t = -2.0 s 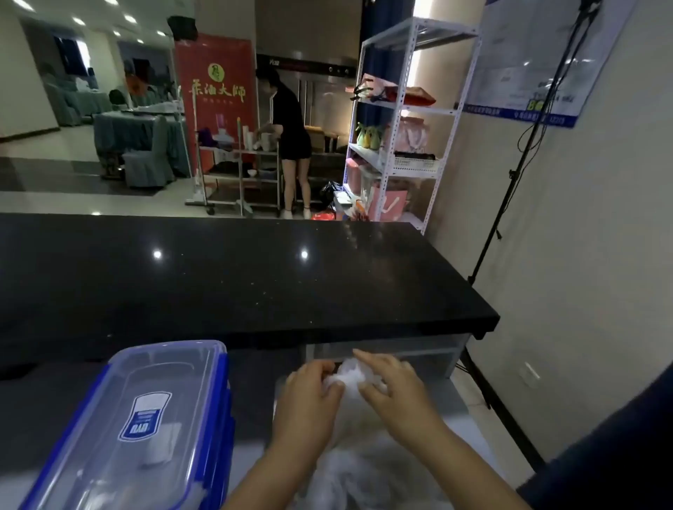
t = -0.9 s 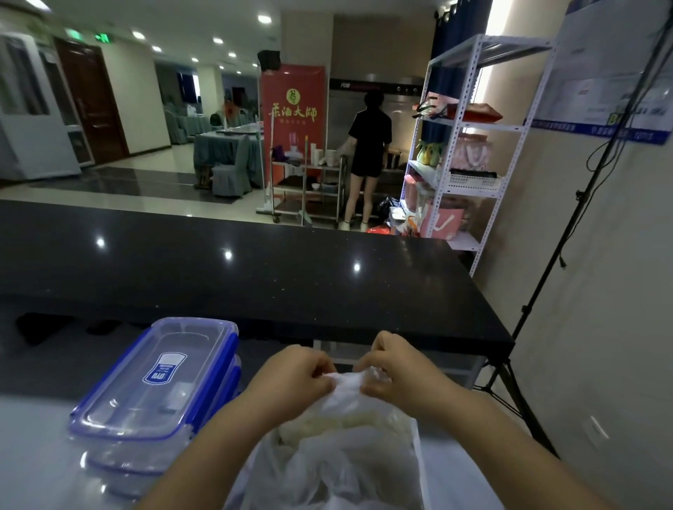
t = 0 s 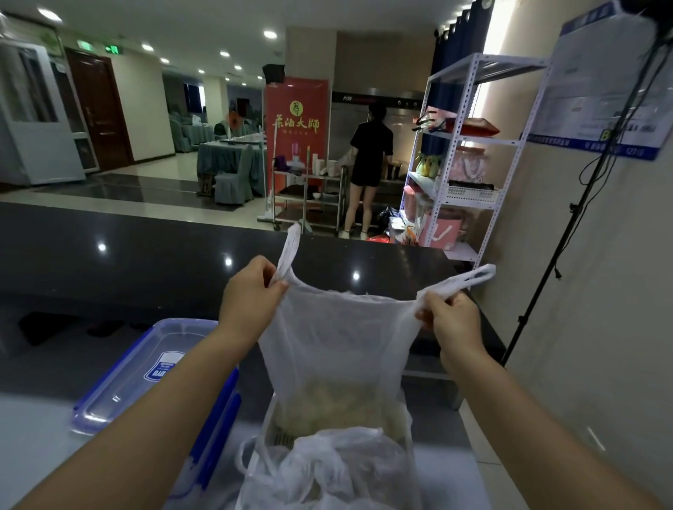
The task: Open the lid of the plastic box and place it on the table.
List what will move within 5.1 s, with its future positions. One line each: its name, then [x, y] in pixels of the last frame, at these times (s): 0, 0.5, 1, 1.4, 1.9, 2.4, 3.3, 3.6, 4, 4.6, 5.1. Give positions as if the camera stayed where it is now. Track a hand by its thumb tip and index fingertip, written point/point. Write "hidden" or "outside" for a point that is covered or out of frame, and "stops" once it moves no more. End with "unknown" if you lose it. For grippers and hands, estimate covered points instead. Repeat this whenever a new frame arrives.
white plastic bag of food: [339, 358] [336, 365] [340, 316] stops
white plastic bag of food: [331, 468] [331, 468] [322, 491] [335, 464] [350, 444] [335, 419] [340, 403] [337, 414] stops
left hand: [286, 279]/[280, 280] [291, 307]/[274, 274] [309, 458]/[312, 441] [312, 411]/[308, 418] [343, 418]/[333, 389] [275, 324]/[264, 325] [280, 347]/[289, 334] [264, 363]/[284, 335] [305, 509]/[298, 489] [266, 499]/[259, 506] outside/[299, 466]
right hand: [429, 295]/[422, 295] [391, 343]/[392, 338] [319, 467]/[322, 423] [352, 404]/[355, 413] [363, 409]/[363, 371] [457, 284]/[436, 299] [410, 340]/[423, 339] [398, 360]/[396, 332] outside/[324, 486] [354, 487]/[370, 506] outside/[354, 477]

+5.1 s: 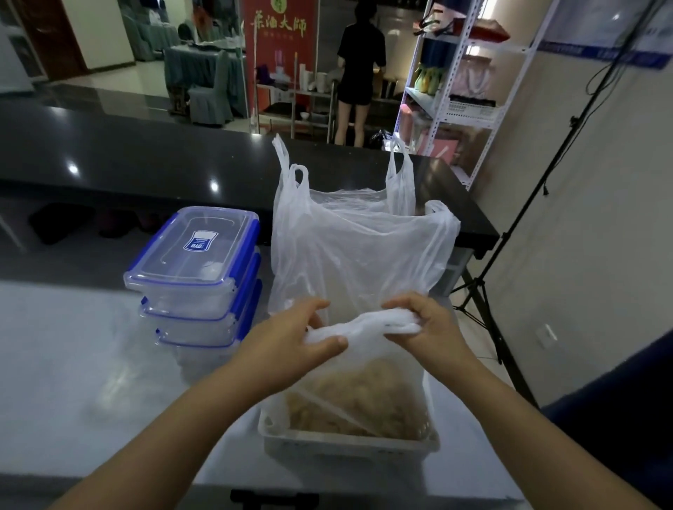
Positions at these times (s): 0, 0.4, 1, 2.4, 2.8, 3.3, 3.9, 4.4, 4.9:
white plastic bag of tan food: [352, 384] [354, 379] [362, 368] [213, 319] stops
clear plastic box with blue clips: [195, 282] [195, 282] [195, 282] [195, 282] [197, 272] [131, 237] [0, 299] outside outside
clear lid with blue rim: [198, 244] [198, 244] [198, 244] [198, 244] [200, 241] [126, 210] outside outside outside
left hand: [345, 340]/[337, 303] [331, 290]/[319, 291] [280, 250]/[264, 245] [171, 272]/[158, 295] [130, 241]/[125, 249] [48, 220]/[67, 222] outside outside outside
right hand: [378, 332]/[381, 310] [401, 316]/[429, 323] [498, 248]/[486, 253] [277, 258]/[277, 244] [221, 238]/[241, 230] [137, 219]/[182, 185] [14, 261]/[30, 272] [8, 273]/[11, 284] [13, 282]/[28, 278]

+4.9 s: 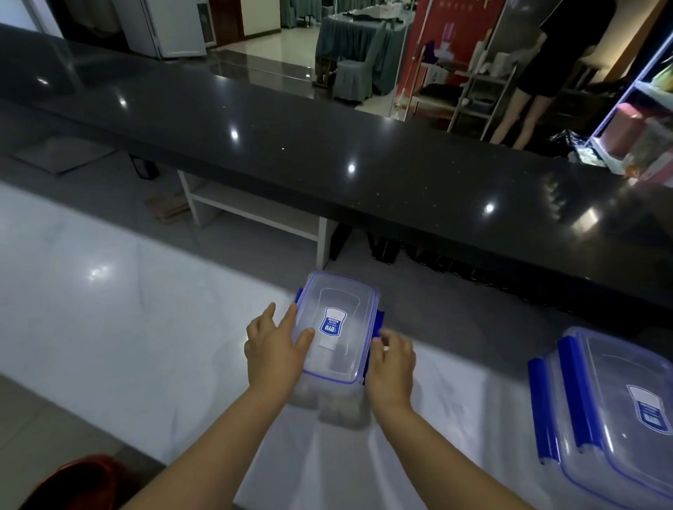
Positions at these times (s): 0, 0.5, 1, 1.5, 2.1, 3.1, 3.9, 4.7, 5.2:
clear plastic box with blue clips: [333, 345] [324, 329] [320, 342] [316, 333] stops
clear lid with blue rim: [333, 325] [319, 314] [320, 319] [289, 313] [273, 422] [260, 421] stops
clear plastic box with blue clips: [626, 431] [626, 431] [626, 431] [626, 431] [626, 431] [615, 433] [474, 388] [438, 387] [436, 379]
clear lid with blue rim: [641, 410] [641, 410] [641, 410] [641, 410] [641, 410] [634, 406] [477, 364] [439, 364] [454, 352]
left hand: [307, 323]/[288, 300] [330, 332]/[315, 296] [310, 347]/[275, 320] [254, 361]/[207, 292] [214, 490]/[209, 493] [605, 416]/[591, 407] [431, 349]/[443, 364] [427, 364]/[400, 332] [445, 370]/[414, 340]
right hand: [380, 339]/[380, 330] [339, 338]/[352, 315] [338, 349]/[343, 345] [312, 355]/[313, 335] [293, 471]/[278, 475] [654, 440]/[667, 409] [506, 376]/[520, 367] [503, 383]/[500, 361] [510, 379]/[506, 359]

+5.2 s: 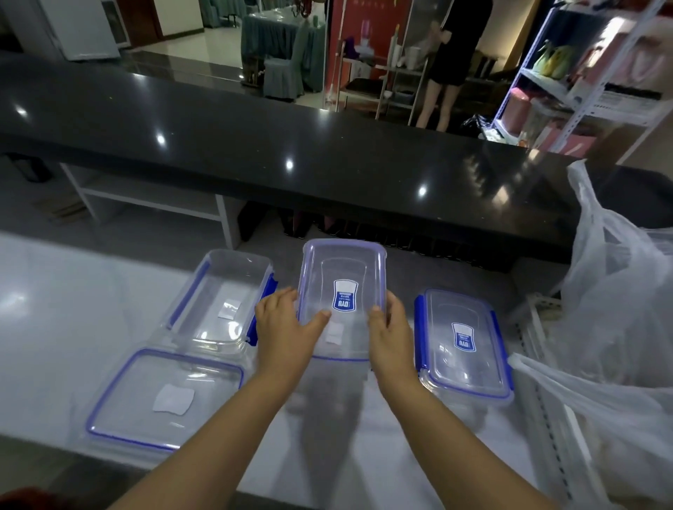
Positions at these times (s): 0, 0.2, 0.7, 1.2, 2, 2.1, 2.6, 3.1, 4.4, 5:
clear lid with blue rim: [343, 298] [335, 295] [304, 411] [308, 429] [304, 416] stops
small clear plastic box with blue clips: [459, 360] [459, 360] [459, 360] [459, 360] [459, 362] [458, 361] [444, 350] [446, 350] [443, 340] [443, 340]
small clear lid with blue rim: [463, 340] [463, 340] [463, 340] [463, 340] [461, 342] [459, 341] [441, 333] [439, 333] [455, 393] [449, 449]
left hand: [323, 308]/[298, 289] [309, 308]/[263, 266] [270, 443]/[266, 433] [272, 498]/[268, 476] [437, 324]/[428, 320] [432, 320]/[426, 321] [410, 313]/[414, 321] [438, 320]/[415, 295] [452, 384]/[436, 325] outside/[418, 491]
right hand: [375, 306]/[373, 291] [375, 297]/[372, 281] [305, 456]/[302, 444] [315, 457]/[314, 452] [506, 345]/[506, 332] [502, 344]/[503, 337] [490, 333]/[485, 323] [493, 333]/[487, 322] [515, 423]/[519, 418] outside/[459, 506]

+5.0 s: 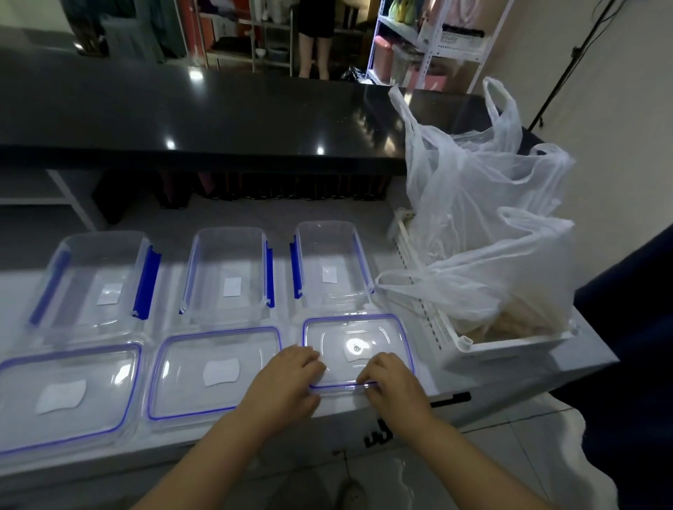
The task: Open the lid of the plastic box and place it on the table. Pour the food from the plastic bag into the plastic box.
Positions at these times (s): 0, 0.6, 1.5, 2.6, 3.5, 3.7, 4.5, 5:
white plastic bag of tan food: [505, 284] [505, 284] [509, 294] [280, 251] [64, 254] [78, 265] [76, 248] [50, 263]
left hand: [318, 399]/[322, 380] [490, 286]/[485, 243] [513, 254]/[514, 248] [221, 188]/[233, 175] [7, 236]/[19, 226] [28, 261]/[34, 255] [49, 270]/[47, 269] outside
right hand: [367, 382]/[356, 378] [538, 288]/[539, 266] [564, 273]/[556, 266] [326, 197]/[324, 194] [62, 159]/[42, 146] [60, 176]/[35, 162] [94, 187]/[77, 167] [97, 227]/[97, 224]

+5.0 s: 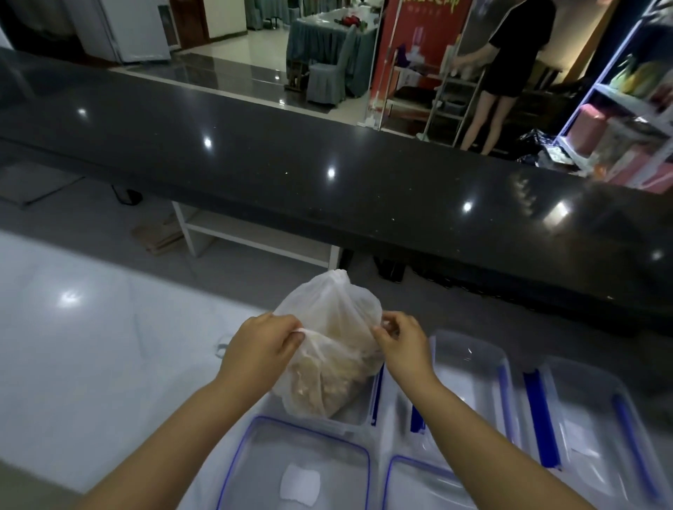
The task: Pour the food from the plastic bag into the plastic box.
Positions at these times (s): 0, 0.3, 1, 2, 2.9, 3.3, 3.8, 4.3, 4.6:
white plastic bag of tan food: [328, 347] [331, 341] [355, 328] [343, 347] [321, 371] [327, 367] [324, 377] [330, 371] [327, 357]
left hand: [299, 326]/[300, 332] [308, 334]/[310, 345] [352, 289]/[352, 296] [357, 331]/[362, 313] [323, 357]/[346, 299] [334, 348]/[337, 323] [347, 343]/[349, 309] [351, 376]/[353, 297] [324, 301]/[324, 308]
right hand: [375, 324]/[374, 320] [401, 311]/[397, 319] [432, 250]/[426, 254] [401, 291]/[383, 267] [320, 354]/[323, 316] [331, 364]/[352, 311] [334, 365]/[349, 321] [366, 338]/[354, 315] [348, 322]/[369, 280]

